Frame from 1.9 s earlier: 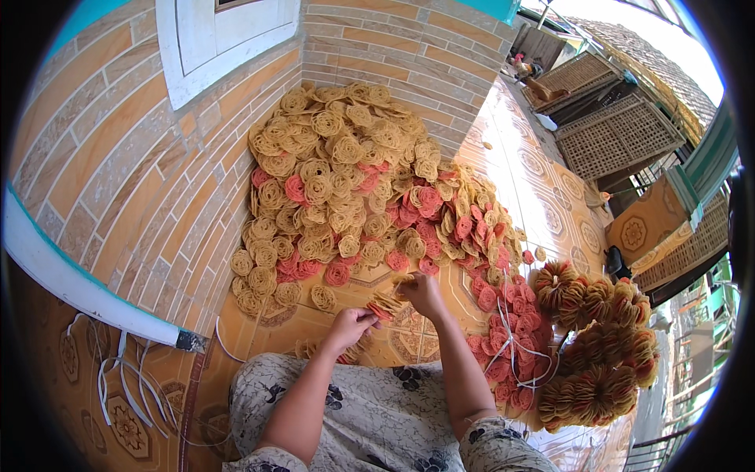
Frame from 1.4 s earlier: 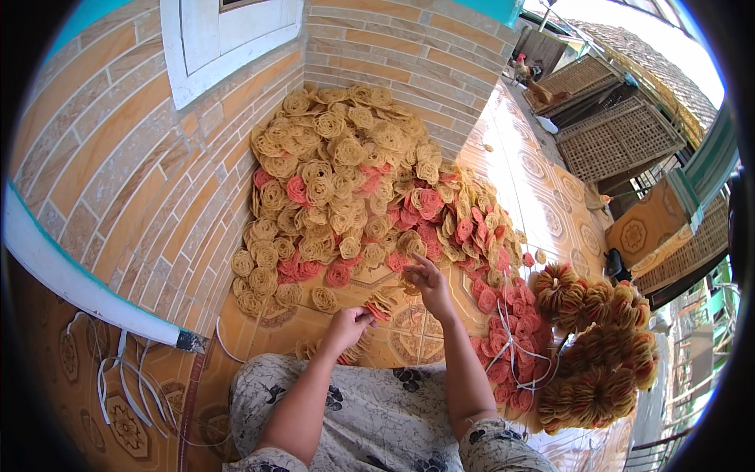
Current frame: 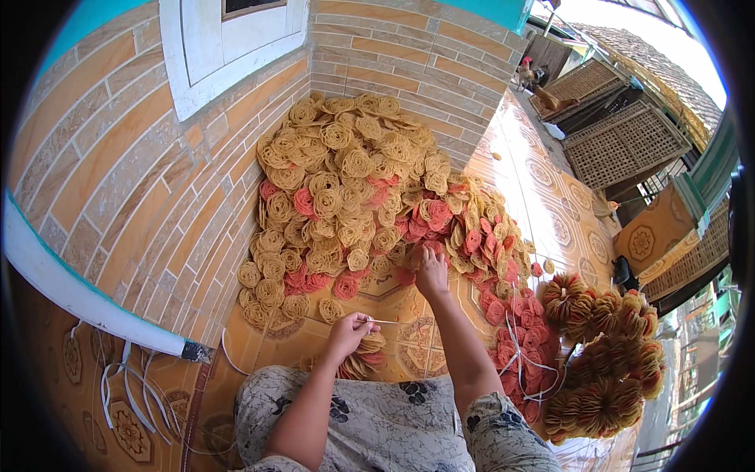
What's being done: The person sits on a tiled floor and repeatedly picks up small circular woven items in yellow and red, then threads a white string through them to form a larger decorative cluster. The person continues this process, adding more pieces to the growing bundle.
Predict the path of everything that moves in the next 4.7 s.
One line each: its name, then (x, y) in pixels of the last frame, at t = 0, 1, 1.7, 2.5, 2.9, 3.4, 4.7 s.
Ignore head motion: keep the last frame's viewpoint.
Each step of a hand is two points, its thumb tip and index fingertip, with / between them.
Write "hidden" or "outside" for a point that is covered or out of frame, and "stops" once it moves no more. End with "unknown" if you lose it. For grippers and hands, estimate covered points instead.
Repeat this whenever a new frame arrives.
yellow woven disc: (414, 258) (422, 301) (397, 308) (371, 303) (389, 317) stops
red woven disc: (406, 275) (390, 318) (390, 318) (390, 312) (414, 290) stops
left hand: (371, 324)/(372, 322) (363, 307)/(366, 312) (376, 318)/(378, 321) (363, 312)/(362, 312) (378, 322)/(375, 325) (377, 320)/(375, 323) (383, 321)/(379, 324)
right hand: (419, 266)/(423, 251) (417, 300)/(421, 299) (410, 309)/(411, 302) (394, 311)/(395, 294) (429, 286)/(430, 286) stops

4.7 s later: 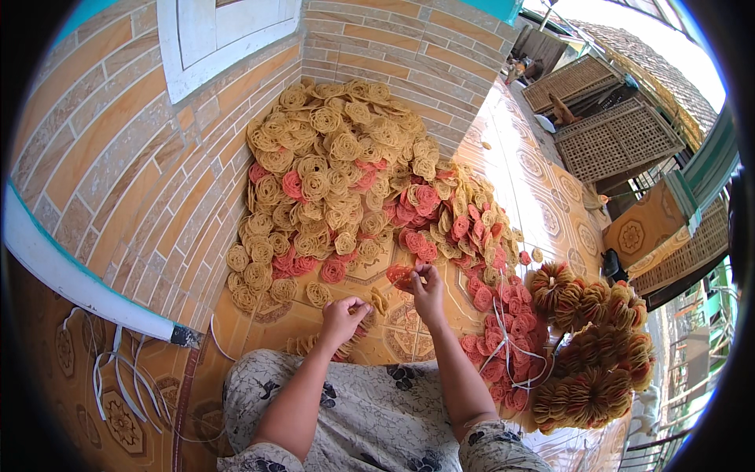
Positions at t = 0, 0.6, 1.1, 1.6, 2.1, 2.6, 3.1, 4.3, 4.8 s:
string of threaded yellow and red discs: (348, 336) (350, 332) (350, 334) (348, 333) (349, 332) (348, 332) (332, 333) (342, 332) (341, 332)
red woven disc: (400, 277) (370, 290) (376, 292) (375, 290) hidden hidden hidden hidden hidden
red woven disc: (425, 266) (425, 266) (414, 261) (393, 265) (379, 283) (379, 289) (363, 297) (372, 315) (361, 308)
left hand: (370, 305)/(367, 308) (361, 303)/(359, 304) (362, 306)/(359, 307) (364, 302)/(362, 304) (362, 303)/(357, 304) (357, 287)/(343, 262) (375, 305)/(362, 279) (380, 306)/(379, 302) (363, 297)/(361, 295)
right hand: (412, 271)/(415, 269) (389, 284)/(386, 287) (424, 266)/(424, 267) (406, 272)/(404, 274) (392, 288)/(389, 287) (385, 280)/(386, 276) (374, 287)/(385, 294) (410, 279)/(411, 275) (415, 273)/(413, 273)

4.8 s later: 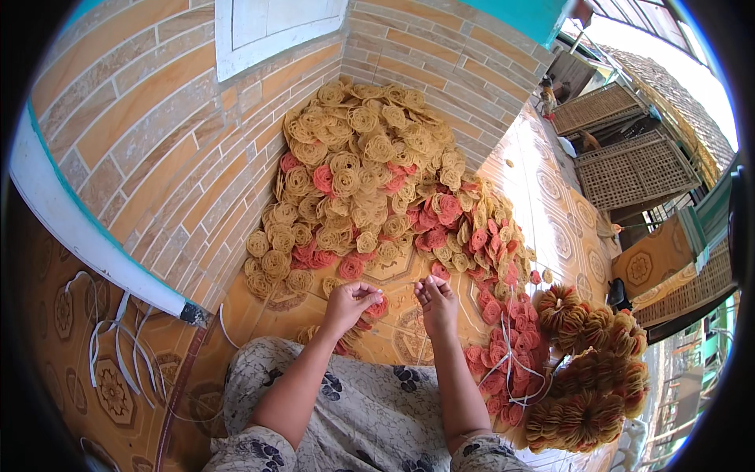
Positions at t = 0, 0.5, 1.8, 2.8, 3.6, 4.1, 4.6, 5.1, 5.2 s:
left hand: (379, 296)/(377, 294) (375, 290)/(362, 286) (407, 312)/(403, 297) (380, 290)/(380, 290) (379, 291)/(380, 292) (380, 291)/(381, 292) (379, 290)/(382, 289) (389, 303)/(386, 302) (382, 295)/(383, 298)
right hand: (432, 279)/(430, 278) (418, 284)/(420, 280) (410, 293)/(412, 298) (396, 300)/(392, 300) (396, 301)/(395, 294) (396, 300)/(395, 293) (400, 308)/(392, 302) (413, 304)/(407, 294) (416, 271)/(415, 255)

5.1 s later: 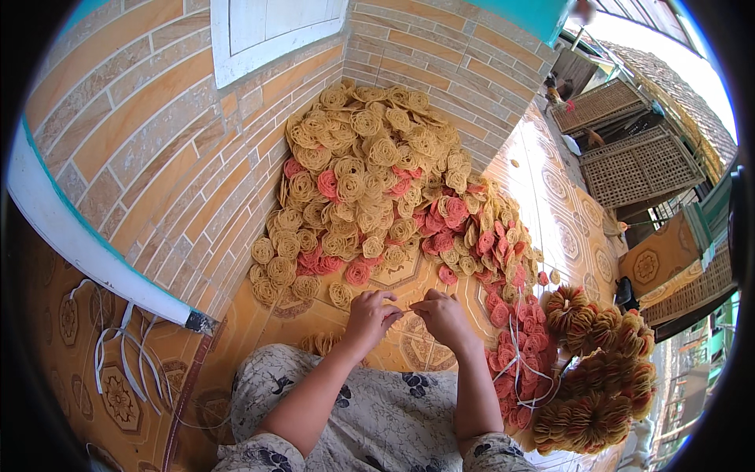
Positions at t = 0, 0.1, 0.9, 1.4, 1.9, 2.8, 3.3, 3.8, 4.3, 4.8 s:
string of threaded yellow and red discs: (355, 337) (359, 338) (372, 348) stops
yellow woven disc: hidden hidden (434, 285) (420, 279) (419, 284) (402, 313) (405, 314) (405, 315) hidden hidden
yellow woven disc: hidden hidden hidden hidden hidden (450, 288) (435, 288) (433, 287) (407, 312) hidden
yellow woven disc: hidden hidden hidden hidden hidden hidden hidden hidden (435, 289) (408, 310)
left hand: (396, 309)/(393, 307) (389, 301)/(390, 304) (396, 319)/(398, 319) (391, 314)/(392, 315) (391, 314)/(393, 314) (398, 318)/(398, 319) stops
right hand: (421, 309)/(415, 299) (423, 276)/(422, 260) (434, 293)/(431, 292) (419, 289)/(416, 284) (422, 287)/(417, 290) (447, 291)/(440, 300) (431, 293)/(433, 299) (434, 296)/(443, 285) (444, 290)/(448, 288) (440, 293)/(439, 289)

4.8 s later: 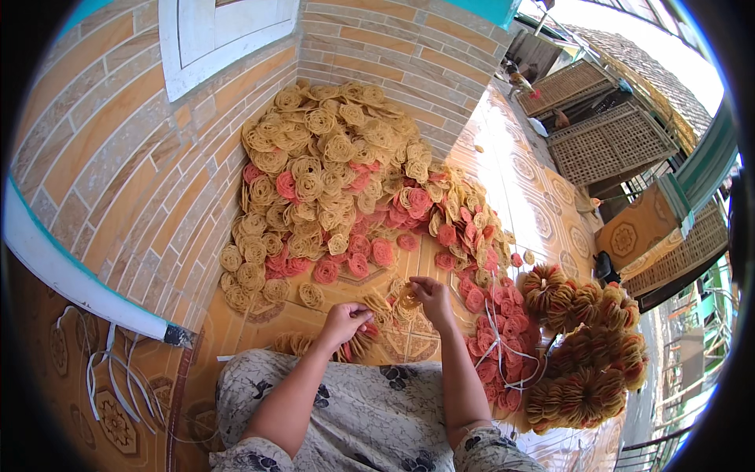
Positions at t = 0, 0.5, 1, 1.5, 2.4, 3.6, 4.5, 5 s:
yellow woven disc: (408, 295) (404, 285) (381, 302) hidden hidden hidden hidden hidden
yellow woven disc: (403, 309) (403, 309) (403, 309) (403, 309) (394, 286) (382, 296) hidden hidden
red woven disc: hidden hidden hidden hidden (392, 306) (402, 290) hidden hidden
red woven disc: (445, 260) (445, 260) (445, 260) (445, 260) (445, 260) (445, 260) (430, 259) (404, 280)
right hand: (410, 284)/(409, 280) (411, 279)/(411, 270) (408, 283)/(413, 279) (404, 305)/(410, 291) (407, 280)/(401, 280) (404, 293)/(412, 286) (435, 264)/(435, 263) (416, 278)/(405, 283)

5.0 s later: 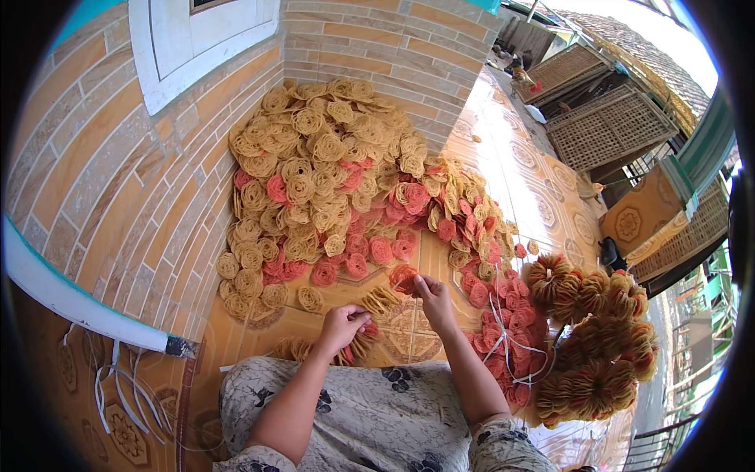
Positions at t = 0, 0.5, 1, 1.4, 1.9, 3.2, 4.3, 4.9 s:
string of threaded yellow and red discs: (354, 342) (355, 344) (356, 342) (352, 342) (358, 341) (329, 334) (351, 347) (351, 343)
red woven disc: (403, 278) (397, 297) (405, 303) hidden hidden hidden hidden hidden
red woven disc: hidden (461, 345) (427, 290) (413, 290) (406, 293) (327, 298) (365, 330) (355, 313)
white plastic strip: hidden (498, 320) (438, 325) (417, 331) (429, 335) hidden hidden hidden
left hand: (368, 315)/(368, 316) (370, 320)/(372, 321) (376, 322)/(376, 322) (378, 321)/(379, 322) (377, 317)/(379, 317) (318, 279)/(325, 283) (364, 312)/(365, 322) (350, 297)/(354, 301)
right hand: (416, 276)/(406, 282) (460, 278)/(460, 273) (436, 284)/(438, 283) (425, 287)/(428, 286) (446, 340)/(453, 333) (369, 302)/(369, 282) (400, 268)/(404, 263) (383, 256)/(384, 252)

